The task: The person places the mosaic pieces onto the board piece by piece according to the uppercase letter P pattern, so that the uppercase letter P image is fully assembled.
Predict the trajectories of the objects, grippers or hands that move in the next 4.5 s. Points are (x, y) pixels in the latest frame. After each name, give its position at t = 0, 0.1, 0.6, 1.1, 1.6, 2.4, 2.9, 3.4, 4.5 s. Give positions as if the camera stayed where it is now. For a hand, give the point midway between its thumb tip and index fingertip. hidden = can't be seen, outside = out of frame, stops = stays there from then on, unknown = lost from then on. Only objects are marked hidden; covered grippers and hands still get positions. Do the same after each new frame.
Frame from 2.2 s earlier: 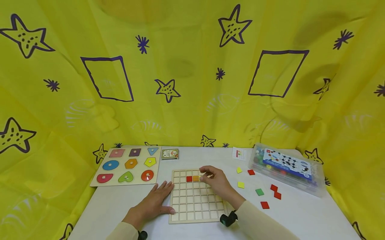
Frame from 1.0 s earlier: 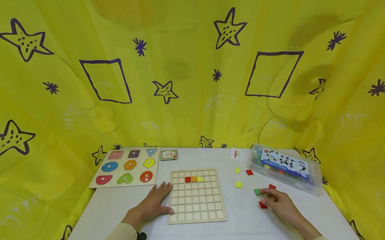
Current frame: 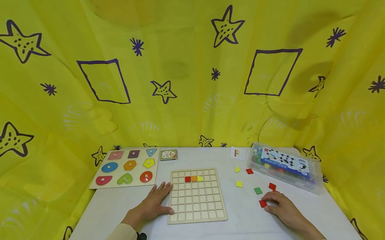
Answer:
red square mosaic tile: (263, 203) (263, 203) (262, 199) (254, 190) (238, 180) (214, 174) (204, 173) (198, 174) (189, 182)
right hand: (265, 205) (265, 205) (264, 200) (259, 191) (243, 181) (219, 174) (208, 173) (202, 174) (192, 183)

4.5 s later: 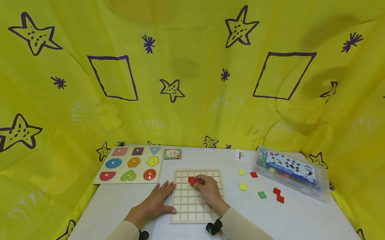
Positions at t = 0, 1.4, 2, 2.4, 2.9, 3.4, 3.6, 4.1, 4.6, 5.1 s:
right hand: (196, 183) (194, 186) (195, 186) (195, 184) (197, 182) (210, 177) (219, 176) (247, 180) (275, 187) (284, 197)

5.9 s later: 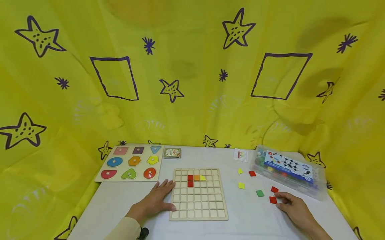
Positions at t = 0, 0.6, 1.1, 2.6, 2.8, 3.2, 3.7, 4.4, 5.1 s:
red square mosaic tile: (273, 200) (272, 199) (274, 195) (232, 176) (227, 176) (218, 175) (210, 175) (200, 178) (193, 185)
right hand: (278, 200) (277, 200) (278, 195) (237, 177) (232, 176) (224, 175) (215, 176) (205, 179) (197, 186)

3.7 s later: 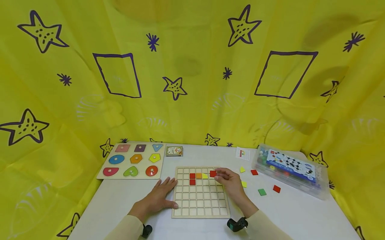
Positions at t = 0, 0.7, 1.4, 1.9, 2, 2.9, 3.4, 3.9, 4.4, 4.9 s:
red square mosaic tile: (213, 173) (203, 176) (196, 184) (194, 187) stops
right hand: (218, 174) (207, 177) (200, 185) (197, 187) (197, 188) (197, 189) (197, 189) (198, 185) (206, 181) (235, 177)

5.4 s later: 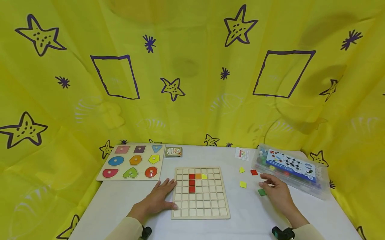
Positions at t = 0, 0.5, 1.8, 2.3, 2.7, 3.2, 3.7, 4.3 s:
red square mosaic tile: (276, 189) (276, 189) (274, 192) (275, 190) (276, 186) (269, 180) (261, 176) (249, 173)
right hand: (263, 180) (281, 186) (279, 192) (280, 190) (281, 187) (275, 182) (266, 178) (254, 175)

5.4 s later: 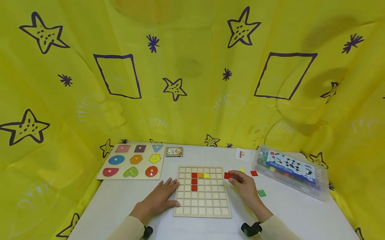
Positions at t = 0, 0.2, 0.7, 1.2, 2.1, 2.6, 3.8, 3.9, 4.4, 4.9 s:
red square mosaic tile: (227, 175) (225, 176) (215, 180) (206, 185) (197, 190) (195, 193) stops
right hand: (232, 176) (229, 177) (219, 182) (209, 186) (200, 192) (198, 195) stops

